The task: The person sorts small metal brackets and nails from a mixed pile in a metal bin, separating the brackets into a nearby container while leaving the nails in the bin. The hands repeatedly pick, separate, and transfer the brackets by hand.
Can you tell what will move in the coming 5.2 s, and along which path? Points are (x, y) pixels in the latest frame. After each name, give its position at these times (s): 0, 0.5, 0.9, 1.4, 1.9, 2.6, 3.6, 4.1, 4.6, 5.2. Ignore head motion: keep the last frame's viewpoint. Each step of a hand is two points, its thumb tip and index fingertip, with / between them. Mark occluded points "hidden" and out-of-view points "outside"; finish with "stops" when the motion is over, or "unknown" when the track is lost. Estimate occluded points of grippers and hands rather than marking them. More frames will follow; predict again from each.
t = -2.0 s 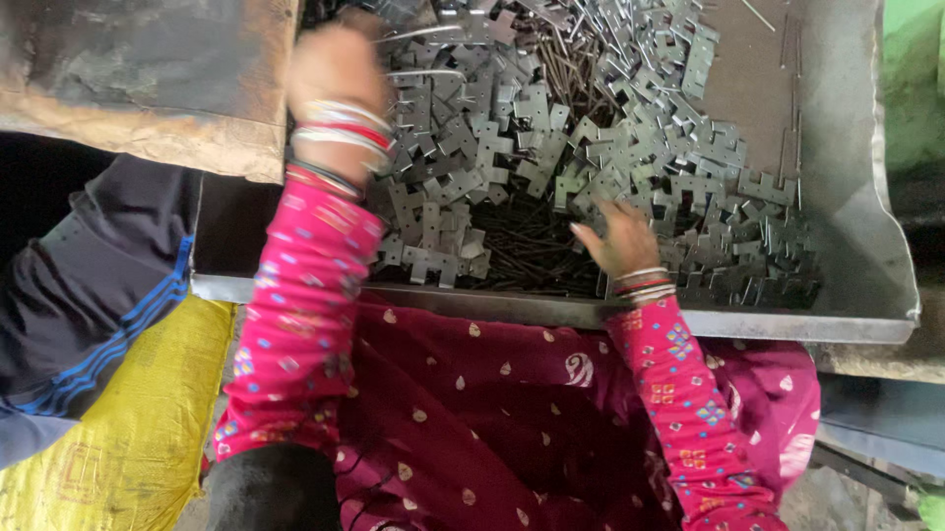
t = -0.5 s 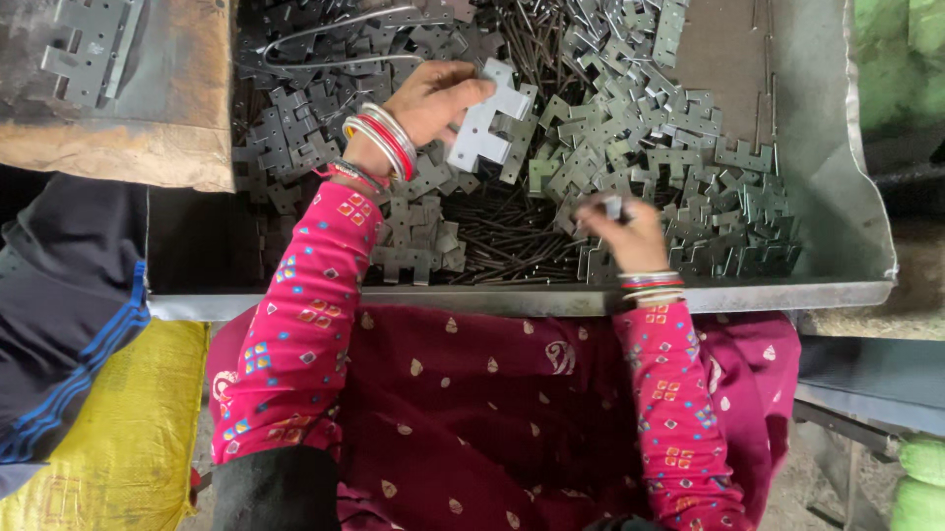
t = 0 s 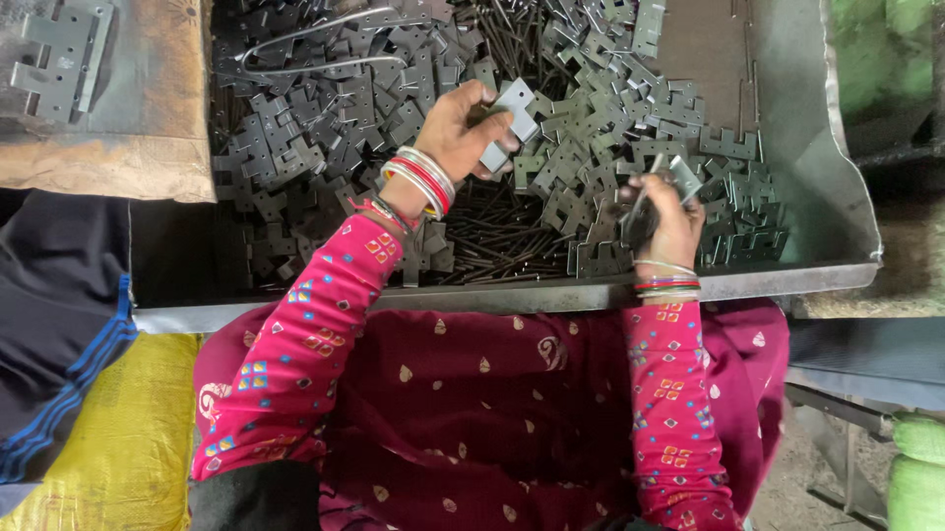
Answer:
notched steel hinge bracket: (506, 122) (514, 161) (312, 114) outside outside hidden hidden hidden hidden hidden
notched steel hinge bracket: (660, 193) (546, 161) (361, 119) (2, 36) (2, 36) hidden hidden hidden hidden hidden
notched steel hinge bracket: hidden hidden (547, 180) (519, 183) (533, 202) (597, 220) (254, 108) (42, 38) stops
notched steel hinge bracket: hidden hidden hidden hidden hidden (451, 143) (168, 75) (13, 37) stops
notched steel hinge bracket: hidden hidden hidden hidden hidden hidden hidden (645, 168) (611, 184) (582, 198)
left hand: (509, 120)/(505, 115) (504, 183)/(502, 162) (55, 5)/(56, 18) (419, 93)/(399, 81) (423, 165)/(420, 151) (458, 106)/(473, 119) (180, 11)/(169, 6) (442, 145)/(435, 124) (452, 149)/(424, 122) (490, 68)/(503, 76)
right hand: (646, 185)/(641, 181) (557, 181)/(529, 185) (539, 216)/(568, 199) (580, 180)/(583, 158) (541, 216)/(531, 204) (591, 194)/(577, 186) (539, 191)/(551, 172) (649, 196)/(638, 169) (484, 225)/(485, 214) (594, 169)/(578, 166)

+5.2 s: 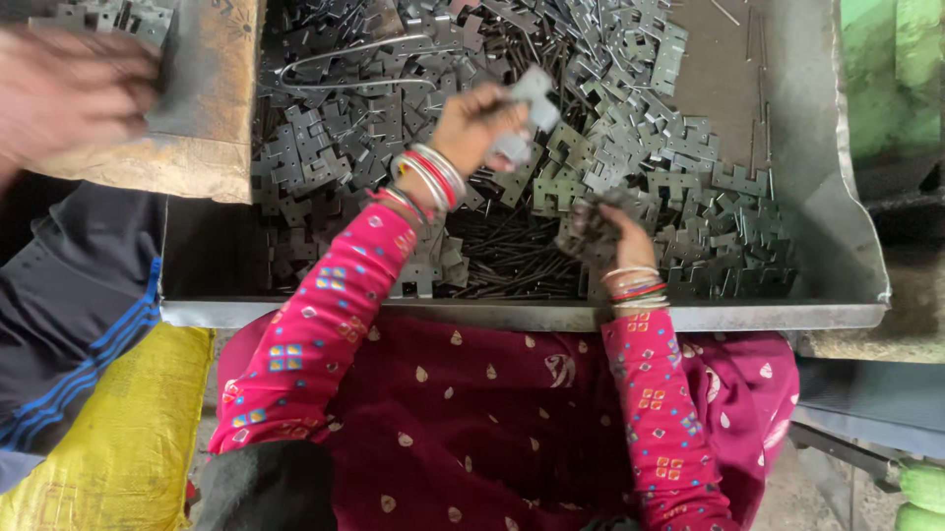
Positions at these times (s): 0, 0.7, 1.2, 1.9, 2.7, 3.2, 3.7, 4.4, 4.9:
notched steel hinge bracket: (598, 229) (360, 145) (150, 71) stops
notched steel hinge bracket: (524, 115) (314, 89) (162, 71) stops
notched steel hinge bracket: hidden (545, 199) (571, 181) (488, 246) (564, 207) (295, 29) (185, 49) (29, 79) (29, 79)
notched steel hinge bracket: hidden hidden hidden hidden (542, 204) (286, 30) (176, 50) (17, 79) (17, 79)
left hand: (519, 103)/(529, 111) (197, 39)/(194, 37) (458, 161)/(459, 153) (443, 160)/(451, 150) (555, 231)/(543, 207) (284, 62)/(281, 60) (65, 31)/(25, 22) (486, 193)/(487, 181) (446, 96)/(446, 81)
right hand: (611, 202)/(595, 198) (528, 205)/(549, 191) (570, 181)/(573, 157) (506, 255)/(504, 245) (586, 194)/(555, 205) (579, 184)/(611, 178) (596, 186)/(614, 181) (538, 222)/(546, 210) (537, 249)/(537, 238)

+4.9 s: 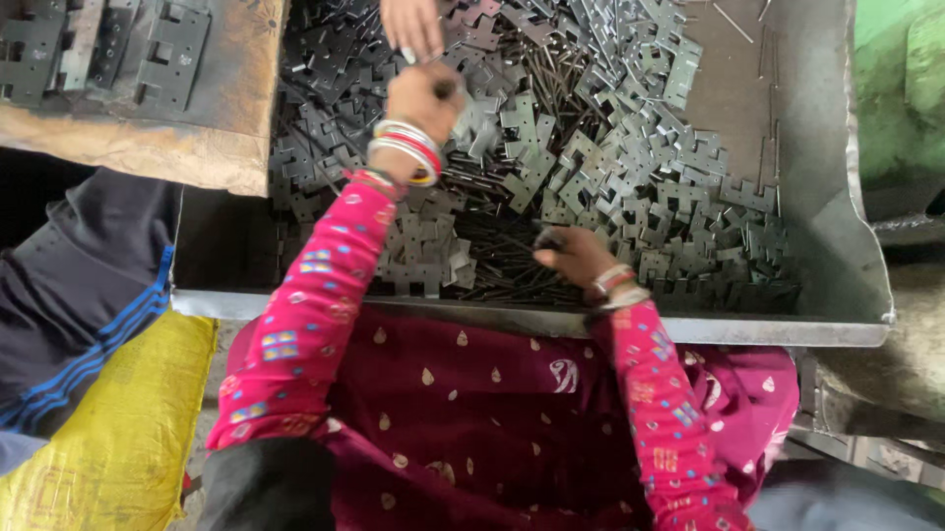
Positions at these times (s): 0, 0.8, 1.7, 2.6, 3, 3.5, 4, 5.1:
notched steel hinge bracket: (455, 100) (536, 146) (58, 45) hidden hidden hidden hidden hidden
left hand: (457, 98)/(458, 83) (507, 173)/(505, 161) (428, 61)/(404, 39) (230, 30)/(196, 14) (188, 30)/(193, 29) (344, 205)/(341, 204) (332, 231)/(328, 233) (391, 135)/(418, 174)
right hand: (540, 255)/(540, 244) (586, 221)/(574, 209) (508, 267)/(519, 255) (506, 269)/(515, 258) (507, 266)/(516, 262) (505, 273)/(517, 265) (507, 270)/(519, 261) (483, 240)/(524, 182)

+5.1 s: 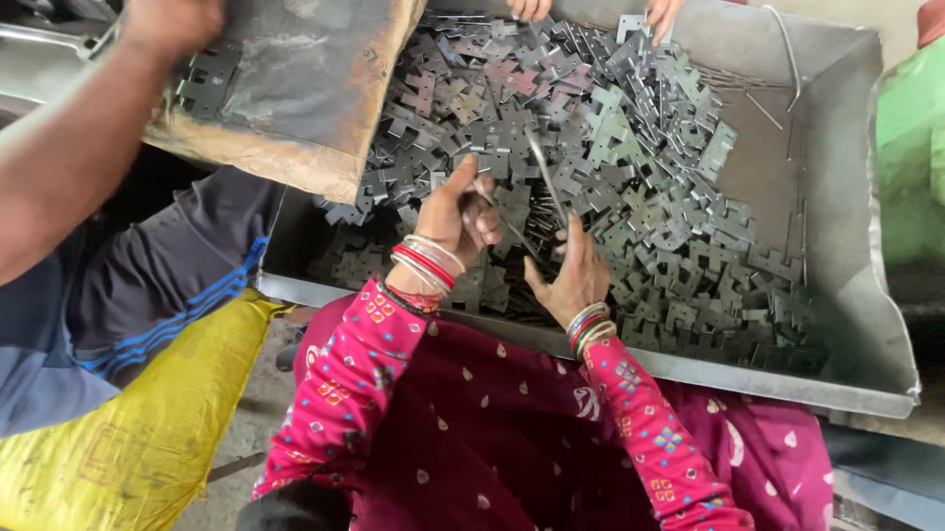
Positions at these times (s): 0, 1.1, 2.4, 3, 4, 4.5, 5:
bent U-shaped metal wire: (524, 207) (443, 205) (471, 217) stops
notched steel hinge bracket: hidden hidden hidden hidden (537, 172) (570, 186) (269, 74)
notched steel hinge bracket: hidden hidden hidden hidden (634, 235) (578, 192) (275, 74)
left hand: (473, 156)/(491, 190) (348, 123)/(326, 100) (503, 242)/(503, 230) (497, 233)/(491, 219) (543, 169)/(534, 164) (544, 204)/(546, 181) (314, 85)/(292, 56)
right hand: (530, 260)/(575, 212) (513, 239)/(489, 198) (566, 246)/(577, 233) (579, 259)/(592, 241) (636, 222)/(621, 216) (581, 240)/(591, 233) (578, 263)/(595, 252)

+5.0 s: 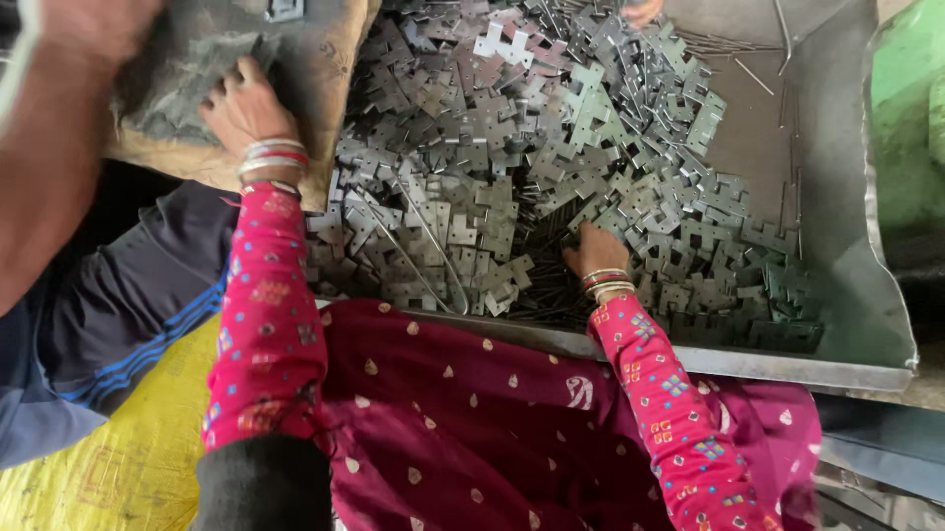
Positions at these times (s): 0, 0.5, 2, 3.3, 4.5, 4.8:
notched steel hinge bracket: (222, 71) (242, 78) (242, 78) hidden hidden hidden
notched steel hinge bracket: hidden (603, 203) (582, 231) (252, 53) (251, 45) hidden
notched steel hinge bracket: hidden hidden hidden (600, 217) (567, 200) (644, 221)
left hand: (267, 79)/(238, 48) (500, 204)/(502, 197) (580, 224)/(561, 186) (250, 61)/(223, 39) (504, 212)/(498, 197) (494, 205)/(493, 191)
right hand: (567, 248)/(584, 235) (654, 207)/(647, 206) (615, 210)/(588, 213) (626, 231)/(624, 230) (550, 209)/(558, 208) (668, 209)/(655, 211)

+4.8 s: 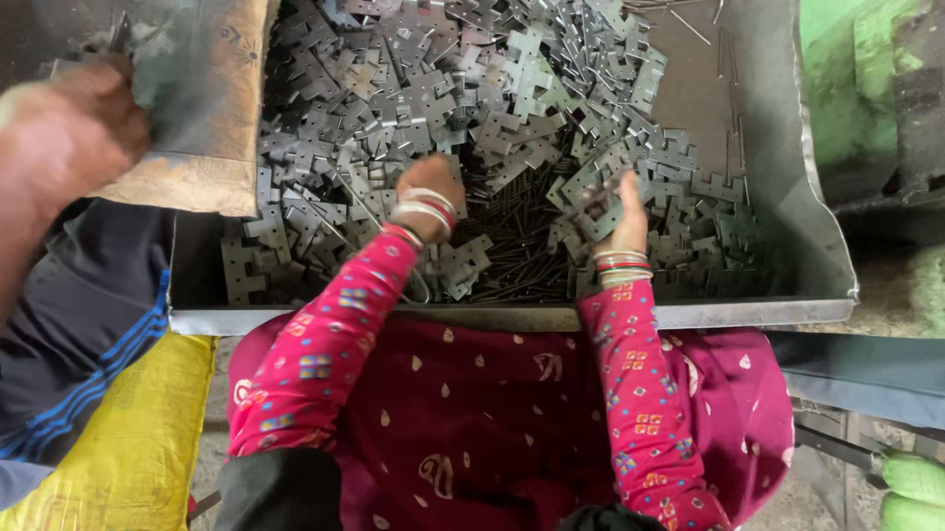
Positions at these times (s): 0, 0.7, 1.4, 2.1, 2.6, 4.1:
notched steel hinge bracket: (594, 199) (367, 88) (148, 91) (148, 91) hidden hidden
notched steel hinge bracket: hidden hidden hidden (507, 178) (504, 147) (141, 91)
notched steel hinge bracket: hidden hidden (563, 175) (528, 222) (601, 219) (156, 93)
left hand: (445, 199)/(442, 185) (367, 122)/(364, 105) (469, 195)/(460, 194) (499, 175)/(494, 174) (512, 152)/(508, 135) (459, 180)/(455, 161)
right hand: (615, 184)/(603, 187) (513, 201)/(523, 189) (555, 185)/(566, 161) (536, 227)/(532, 218) (620, 188)/(609, 186) (580, 204)/(578, 214)

